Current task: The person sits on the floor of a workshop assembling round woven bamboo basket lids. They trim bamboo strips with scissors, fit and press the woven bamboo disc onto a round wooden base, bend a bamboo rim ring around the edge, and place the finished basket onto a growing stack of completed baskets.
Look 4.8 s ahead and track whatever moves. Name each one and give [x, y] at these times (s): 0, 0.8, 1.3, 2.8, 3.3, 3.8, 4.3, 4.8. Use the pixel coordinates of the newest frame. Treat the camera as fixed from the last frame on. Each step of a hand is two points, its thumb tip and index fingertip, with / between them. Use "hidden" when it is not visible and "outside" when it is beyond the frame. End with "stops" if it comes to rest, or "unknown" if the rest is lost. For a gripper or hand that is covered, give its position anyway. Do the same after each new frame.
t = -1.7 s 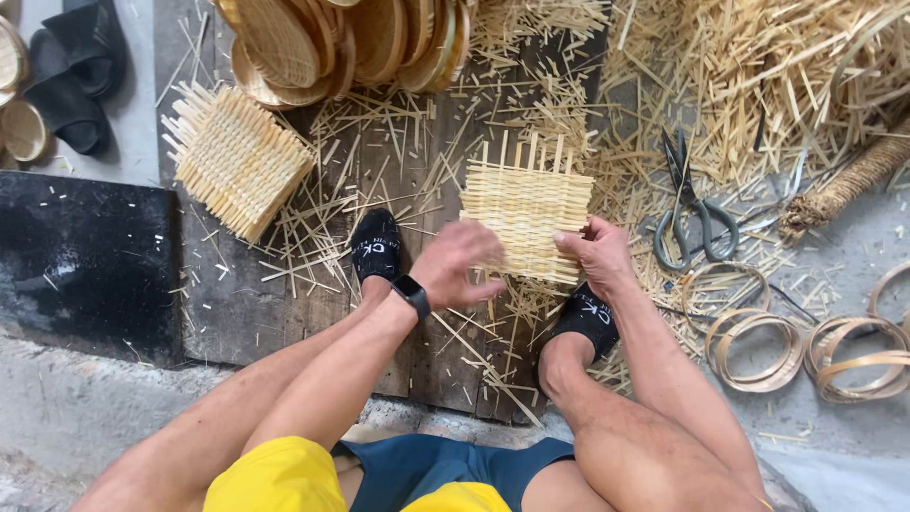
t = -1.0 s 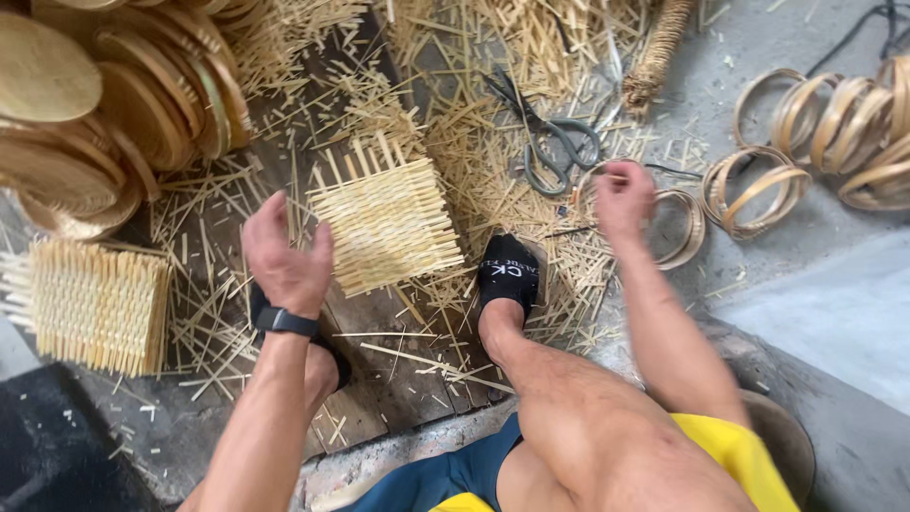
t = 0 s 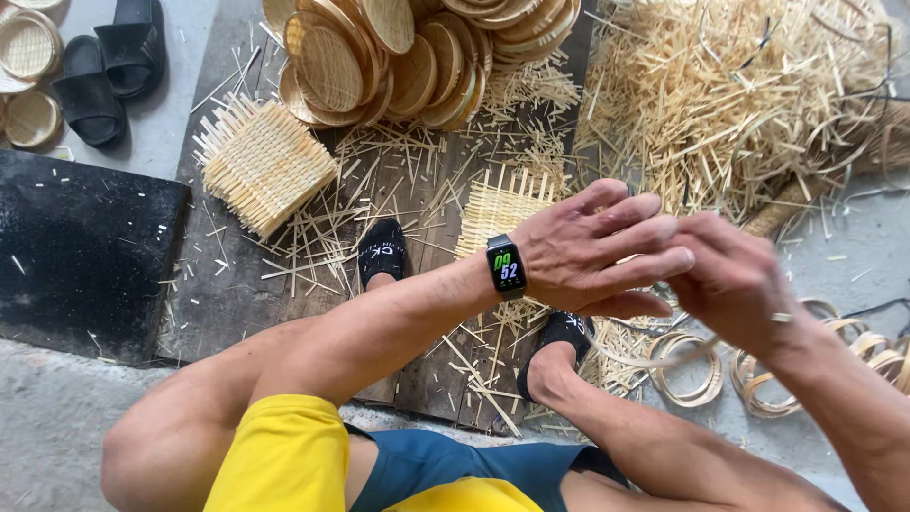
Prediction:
woven bamboo mat: [505, 216] [505, 216] [505, 216] [505, 216] [505, 216] [523, 244] [521, 247] [553, 226]
bamboo rim ring: [657, 320] [541, 197] [523, 217] [507, 252] [507, 254] [516, 257] [515, 258] [541, 229]
left hand: [663, 314]/[690, 249] [484, 118]/[514, 150] [511, 153]/[486, 171] [475, 238]/[470, 233] [475, 241]/[470, 235] [524, 226]/[524, 226] [527, 220]/[519, 227] [519, 245]/[516, 236]
right hand: [661, 260]/[662, 251] [587, 143]/[577, 150] [574, 161]/[585, 199] [535, 254]/[540, 251] [535, 257]/[541, 252] [495, 283]/[489, 297] [538, 239]/[541, 252] [690, 235]/[712, 234]

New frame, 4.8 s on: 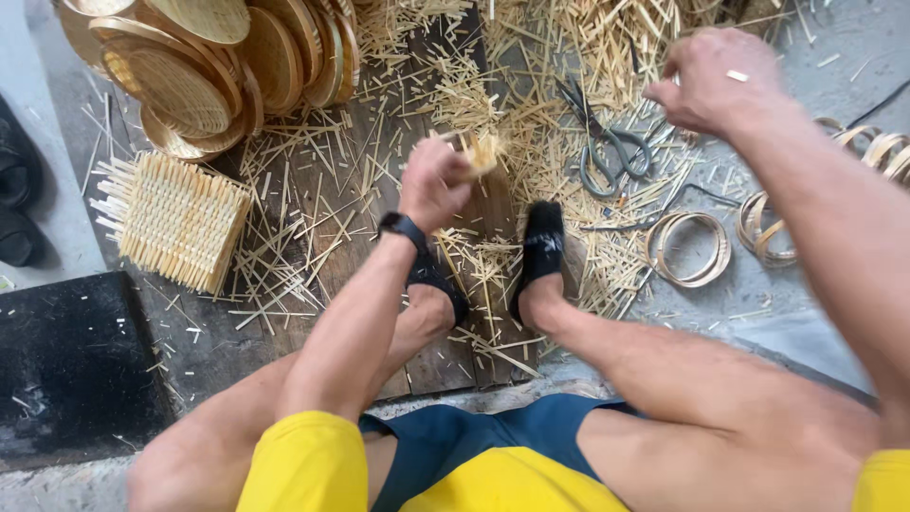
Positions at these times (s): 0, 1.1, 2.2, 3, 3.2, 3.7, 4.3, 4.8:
woven bamboo mat: [479, 154] [463, 169] [470, 175] [469, 180] [470, 180] [464, 178] [464, 173] [466, 183]
large metal scissors: [600, 137] [563, 195] [548, 181] [529, 168] [526, 168] [526, 167] [537, 162] [524, 167]
left hand: [465, 180]/[458, 173] [470, 221]/[450, 166] [466, 224]/[483, 184] [468, 220]/[469, 181] [471, 219]/[472, 179] [461, 208]/[479, 187] [475, 209]/[443, 158] [461, 218]/[469, 163]
right hand: [646, 94]/[672, 82] [531, 216]/[536, 227] [565, 185]/[578, 176] [550, 178]/[558, 160] [546, 178]/[557, 159] [556, 172]/[565, 162] [547, 179]/[569, 155] [546, 184]/[562, 159]

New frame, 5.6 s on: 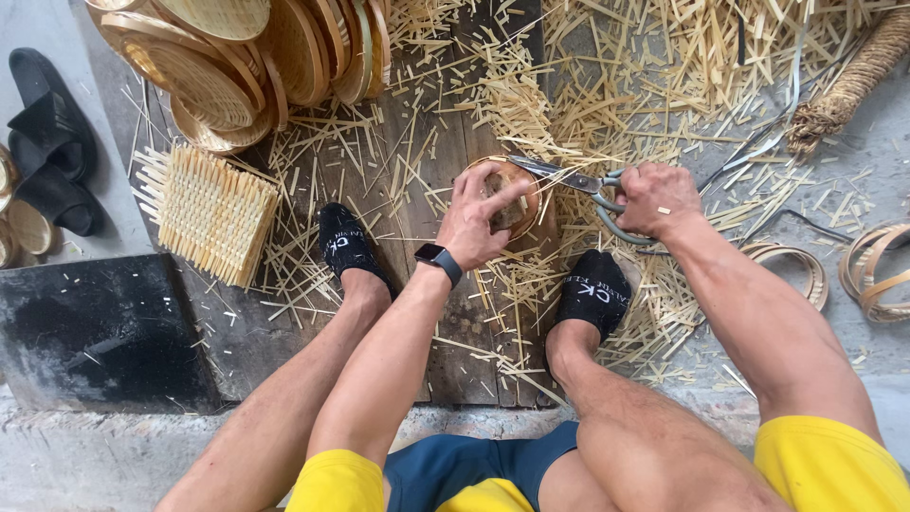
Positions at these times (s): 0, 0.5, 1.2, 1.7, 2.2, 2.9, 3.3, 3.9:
woven bamboo mat: [502, 198] [515, 213] [518, 232] [520, 224] [534, 197] [492, 200] [447, 111] hidden
bamboo rim ring: hidden hidden hidden hidden [535, 200] [492, 200] [447, 111] hidden
large metal scissors: [591, 186] [682, 142] stops
round wooden mold with knob: [502, 199] [515, 215] [518, 232] [520, 224] [545, 229] [565, 200] [582, 207] [512, 208]
left hand: [500, 231]/[529, 186] [506, 176]/[505, 165] [486, 239]/[493, 234] [493, 239]/[499, 236] [518, 207]/[514, 202] [451, 116]/[421, 113] [404, 93]/[406, 78] [494, 176]/[504, 177]
right hand: [622, 194]/[634, 189] [600, 195]/[616, 169] [551, 222]/[552, 223] [549, 235]/[552, 235] [535, 232]/[552, 215] [593, 194]/[561, 186] [612, 201]/[586, 193] [558, 181]/[532, 181]

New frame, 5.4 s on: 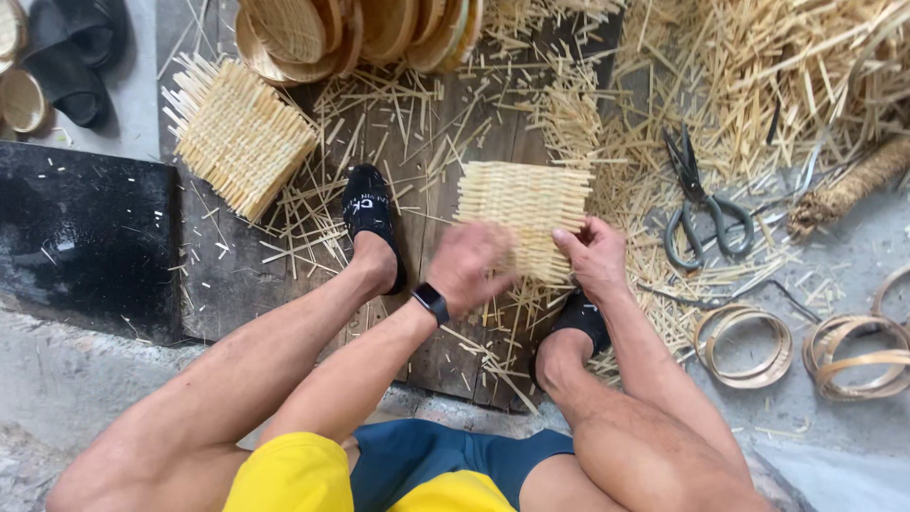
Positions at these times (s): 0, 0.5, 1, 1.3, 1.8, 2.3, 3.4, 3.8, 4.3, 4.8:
bamboo rim ring: [744, 346] [744, 346] [739, 365] [737, 373] [817, 355] [751, 353] [678, 421] [656, 395] [566, 265] [565, 260]
bamboo rim ring: hidden hidden [727, 358] [724, 360] [808, 347] [737, 369] [785, 300] stops
left hand: [509, 270]/[503, 234] [479, 222]/[473, 209] [362, 166]/[327, 146] [392, 174]/[362, 150] [615, 307]/[623, 284] [711, 363]/[713, 348] [614, 195]/[651, 275] [575, 179]/[569, 260] [505, 144]/[538, 164] [532, 155]/[515, 187]
right hand: [556, 233]/[561, 224] [545, 234]/[555, 228] [771, 363]/[792, 377] [770, 378]/[771, 380] [818, 396]/[821, 390] [755, 395]/[758, 374] [668, 314]/[669, 295] [615, 263]/[632, 274] [675, 167]/[637, 208] [630, 174]/[626, 224]

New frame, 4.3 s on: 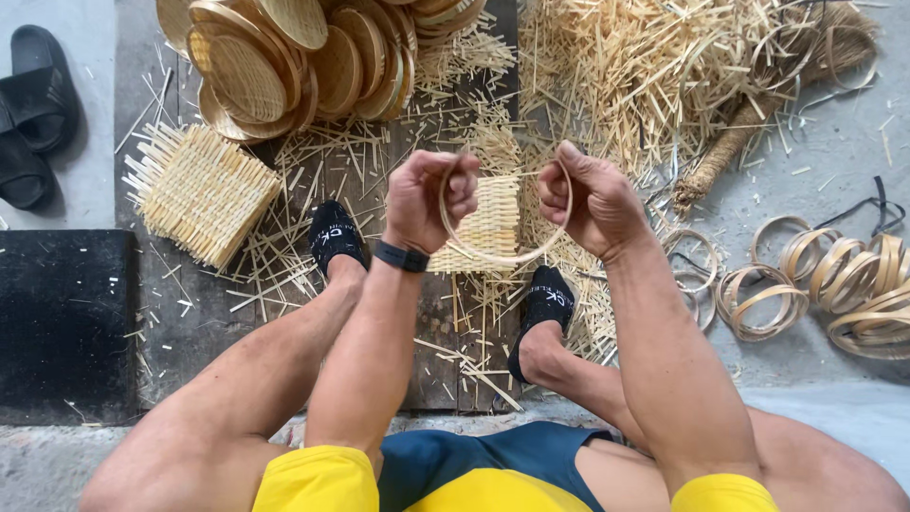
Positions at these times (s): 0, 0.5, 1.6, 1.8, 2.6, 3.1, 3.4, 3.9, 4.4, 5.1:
woven bamboo mat: [481, 225] [481, 225] [481, 225] [481, 225] [481, 225] [476, 223] [480, 223] [474, 225] [460, 223] [492, 217]
bamboo rim ring: [505, 203] [505, 216] [468, 233] [469, 232] [469, 235] [475, 236] [478, 235] [475, 233] [461, 229] [491, 218]
left hand: [445, 146]/[471, 158] [466, 160]/[457, 186] [433, 229]/[429, 225] [435, 235]/[429, 229] [438, 226]/[434, 221] [481, 205]/[482, 195] [480, 203]/[480, 204] [480, 200]/[477, 202] [435, 216]/[430, 214] [479, 214]/[485, 190]
right hand: [565, 143]/[547, 176] [539, 162]/[546, 200] [506, 221]/[506, 218] [506, 220]/[509, 216] [501, 222]/[508, 217] [469, 272]/[465, 281] [467, 273]/[467, 285] [492, 214]/[497, 223] [432, 203]/[455, 201] [658, 208]/[667, 206]

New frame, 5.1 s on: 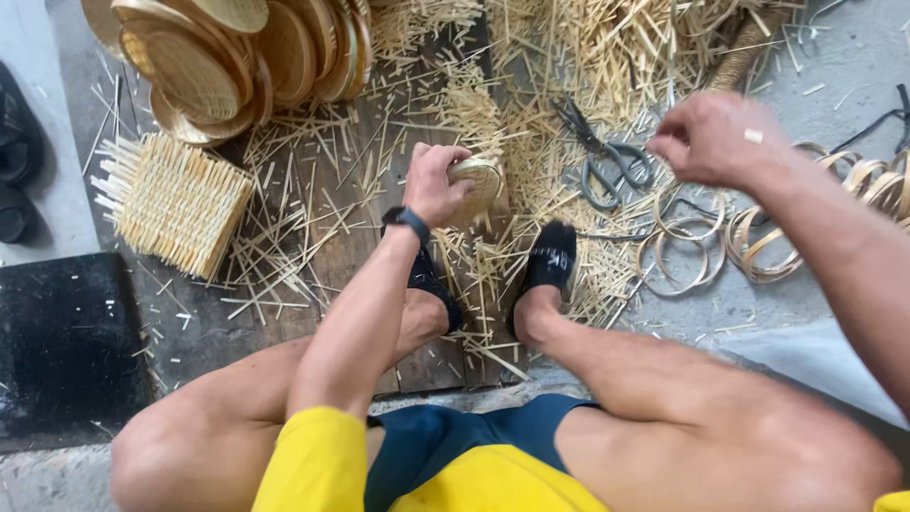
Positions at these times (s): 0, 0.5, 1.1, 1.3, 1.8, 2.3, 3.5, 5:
large metal scissors: [600, 152] [588, 156] [535, 182] [539, 183] [546, 182] [531, 181] [525, 179] [584, 152]
round wooden mold with knob: hidden [451, 194] [464, 192] [465, 193] [466, 191] [472, 195] [465, 199] [469, 205]
left hand: [465, 182]/[467, 155] [473, 227]/[433, 184] [487, 215]/[445, 174] [481, 216]/[454, 172] [479, 211]/[462, 166] [464, 221]/[467, 171] [458, 229]/[486, 187] [451, 209]/[451, 170]
right hand: [657, 150]/[667, 147] [587, 193]/[606, 168] [535, 202]/[562, 177] [553, 188]/[567, 179] [550, 192]/[569, 179] [558, 192]/[570, 176] [551, 186]/[562, 176] [574, 179]/[611, 166]

